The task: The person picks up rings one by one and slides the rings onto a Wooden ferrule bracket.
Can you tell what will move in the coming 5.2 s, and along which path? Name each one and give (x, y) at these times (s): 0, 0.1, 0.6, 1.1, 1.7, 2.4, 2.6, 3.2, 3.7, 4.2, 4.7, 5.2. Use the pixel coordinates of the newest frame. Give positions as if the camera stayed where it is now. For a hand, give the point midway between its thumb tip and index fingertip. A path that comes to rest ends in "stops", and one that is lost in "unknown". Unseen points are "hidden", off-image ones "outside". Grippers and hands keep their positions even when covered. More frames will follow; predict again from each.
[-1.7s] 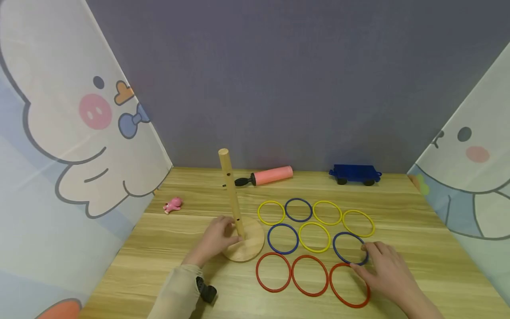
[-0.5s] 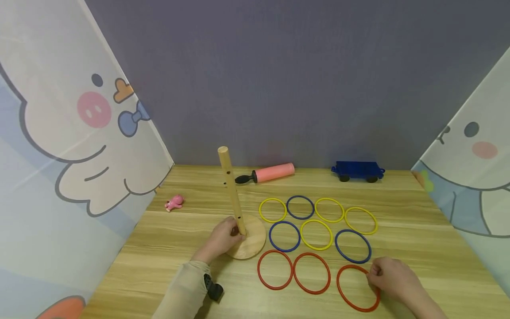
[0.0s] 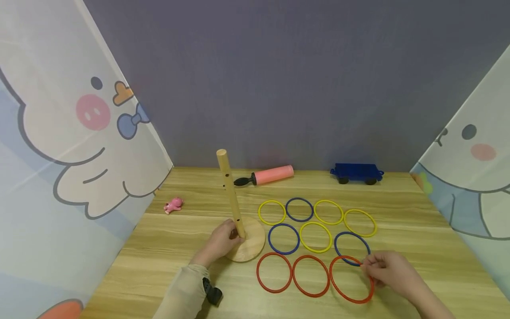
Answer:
red plastic ring: (352, 279) (349, 272) (334, 249) (323, 239) (307, 221) (287, 204) (279, 198) (262, 186) (242, 178) (228, 170) (230, 174) (237, 192)
right hand: (368, 276) (364, 269) (351, 243) (341, 232) (327, 213) (306, 193) (298, 187) (281, 173) (262, 164) (247, 158) (248, 164) (252, 181)

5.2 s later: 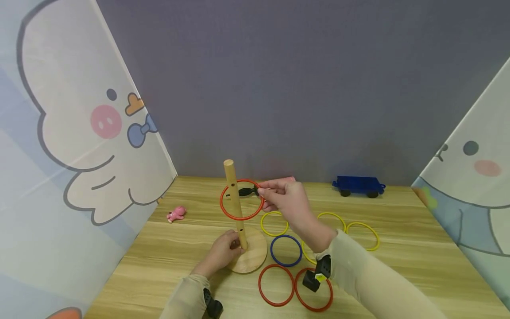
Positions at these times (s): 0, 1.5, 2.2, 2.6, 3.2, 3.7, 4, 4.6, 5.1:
red plastic ring: (242, 200) (251, 235) (252, 243) (252, 243) (254, 244) (250, 248) (246, 247) stops
right hand: (257, 190) (264, 229) (264, 238) (265, 239) (265, 241) (260, 245) (258, 247) (265, 248) (290, 253)

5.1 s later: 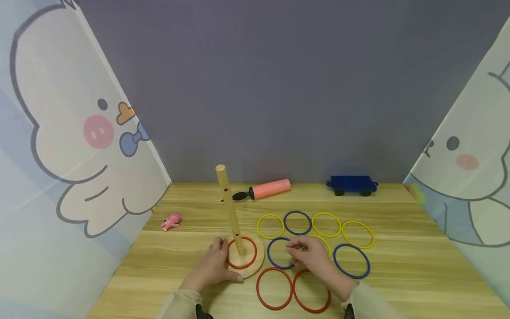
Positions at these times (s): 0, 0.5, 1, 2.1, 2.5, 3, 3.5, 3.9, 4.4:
blue plastic ring: (351, 261) (351, 261) (351, 261) (351, 261) (353, 262) (356, 268) (346, 254) (336, 250) (325, 247)
right hand: (287, 254) (312, 266) (336, 258) (373, 263) (372, 268) (372, 270) (365, 259) (354, 252) (341, 246)

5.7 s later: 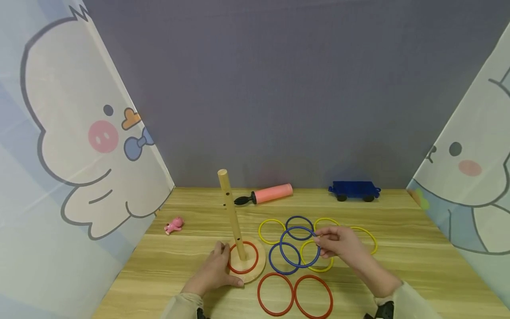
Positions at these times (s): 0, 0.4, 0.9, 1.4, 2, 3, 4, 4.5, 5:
blue plastic ring: (300, 246) (292, 242) (279, 232) (268, 223) (257, 209) (234, 189) (239, 211) (245, 234) (249, 250)
right hand: (316, 242) (307, 237) (296, 225) (284, 215) (272, 200) (253, 183) (254, 207) (258, 229) (260, 246)

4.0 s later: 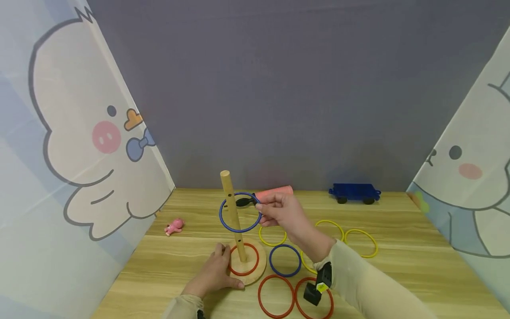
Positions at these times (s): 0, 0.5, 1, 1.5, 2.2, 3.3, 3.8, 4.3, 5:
blue plastic ring: (241, 212) (246, 235) (249, 252) (248, 255) (244, 258) stops
right hand: (256, 208) (259, 231) (261, 248) (258, 253) (255, 258) (287, 264) (312, 275) (328, 290) (328, 298)

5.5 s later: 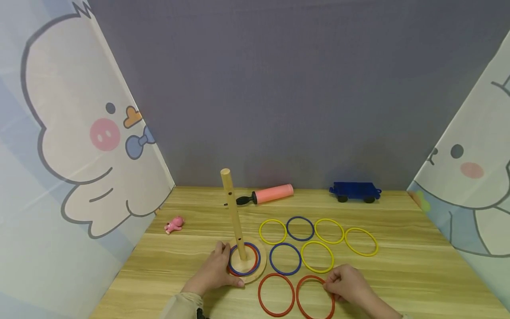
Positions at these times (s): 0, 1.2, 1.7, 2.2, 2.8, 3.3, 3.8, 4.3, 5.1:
red plastic ring: (316, 299) (295, 274) (287, 260) (280, 255) (269, 241) (263, 227) (253, 212) (234, 199) (233, 187)
right hand: (328, 297) (310, 273) (301, 257) (294, 251) (286, 237) (281, 223) (272, 207) (256, 194) (254, 184)

